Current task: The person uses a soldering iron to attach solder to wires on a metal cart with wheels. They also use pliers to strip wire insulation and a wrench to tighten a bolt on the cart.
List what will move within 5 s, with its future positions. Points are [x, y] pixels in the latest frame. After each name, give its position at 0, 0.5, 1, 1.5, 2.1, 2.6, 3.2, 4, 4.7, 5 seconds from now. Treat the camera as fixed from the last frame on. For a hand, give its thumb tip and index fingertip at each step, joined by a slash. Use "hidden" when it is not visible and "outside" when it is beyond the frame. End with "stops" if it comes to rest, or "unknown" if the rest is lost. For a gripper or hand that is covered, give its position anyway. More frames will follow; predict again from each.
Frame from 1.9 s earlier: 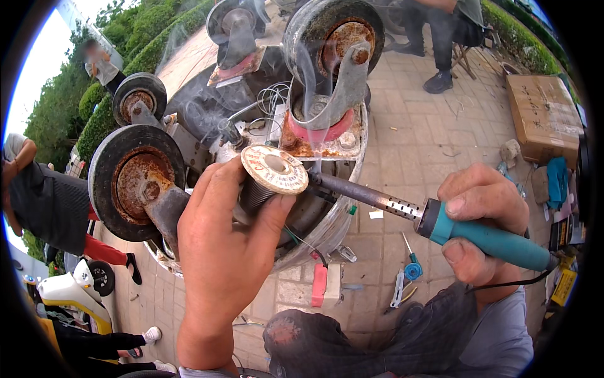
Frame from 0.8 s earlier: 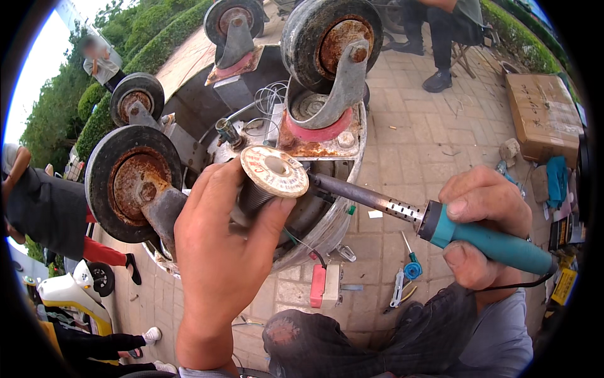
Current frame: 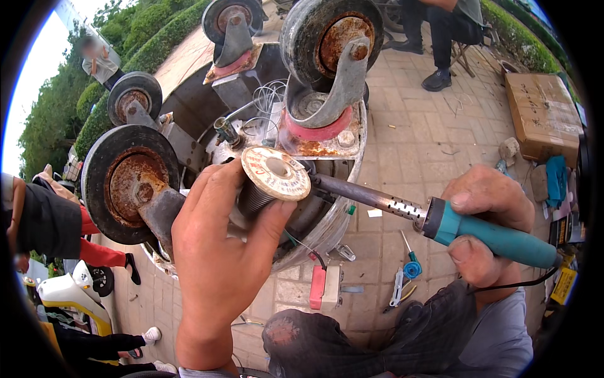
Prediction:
right hand: [448, 257]/[459, 204] [449, 259]/[462, 205] [446, 254]/[458, 203] [444, 254]/[455, 199] [447, 244]/[457, 185] [452, 241]/[461, 184] [454, 239]/[463, 183] stops

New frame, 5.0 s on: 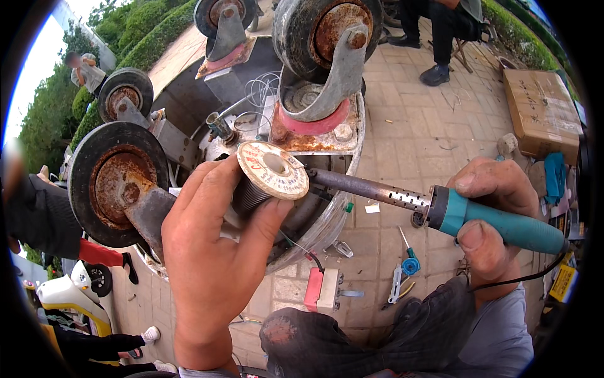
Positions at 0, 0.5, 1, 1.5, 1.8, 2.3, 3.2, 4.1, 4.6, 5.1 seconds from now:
teal-handled soldering iron: [442, 210] [441, 210] [441, 209] [440, 209] [441, 210] [448, 213] [441, 200] [436, 196] [446, 201] [441, 200]
spool of solder wire: [266, 180] [265, 180] [263, 180] [262, 179] [262, 179] [262, 179] [263, 169] [257, 177] stops
right hand: [457, 236]/[468, 181] [459, 241]/[466, 184] [459, 235]/[466, 181] [459, 236]/[465, 179] [459, 239]/[466, 180] [471, 232]/[475, 181] [463, 219]/[458, 169] [455, 209]/[444, 174] [463, 232]/[456, 177] [458, 237]/[453, 178]

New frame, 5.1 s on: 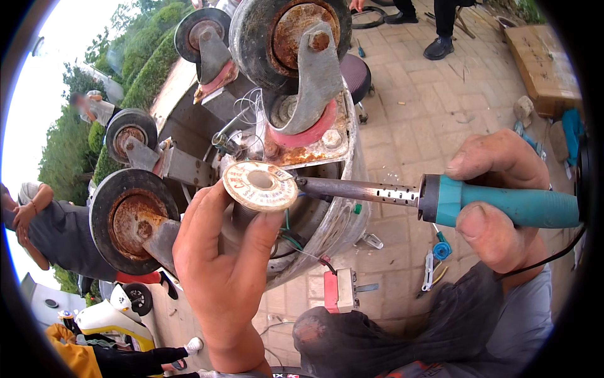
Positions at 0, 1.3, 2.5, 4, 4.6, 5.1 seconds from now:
teal-handled soldering iron: [441, 199] [444, 203] [442, 200] [418, 167] stops
spool of solder wire: [257, 195] [259, 195] [260, 198] [240, 260] [245, 245] [249, 242]
left hand: [273, 216]/[243, 184] [274, 213]/[243, 183] [274, 217]/[244, 185] [254, 277]/[230, 247] [257, 261]/[232, 235] [264, 255]/[235, 234]
right hand: [460, 242]/[455, 171] [469, 235]/[461, 172] [467, 215]/[458, 160] [439, 157]/[410, 139] [436, 154]/[403, 132] [436, 153]/[405, 135]

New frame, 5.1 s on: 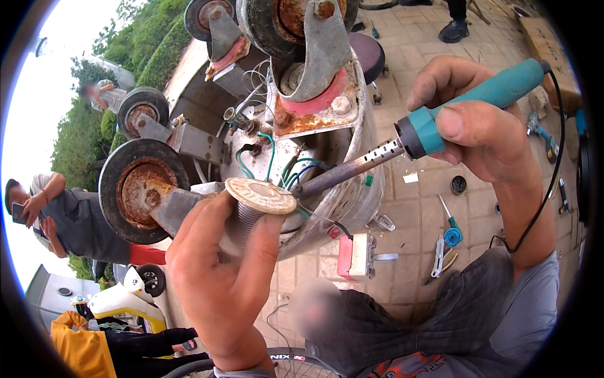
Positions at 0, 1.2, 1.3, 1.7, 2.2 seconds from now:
teal-handled soldering iron: [420, 133] [449, 226] [433, 242] [434, 290] [511, 168]
spool of solder wire: [256, 210] [244, 207] [240, 213] [224, 293] [375, 271]
left hand: [270, 223]/[242, 201] [253, 225]/[228, 203] [252, 230]/[227, 205] [222, 300]/[198, 255] [376, 284]/[380, 264]
right hand: [440, 115]/[411, 103] [465, 275]/[476, 199] [449, 288]/[457, 220] [435, 352]/[470, 283] [497, 167]/[499, 154]

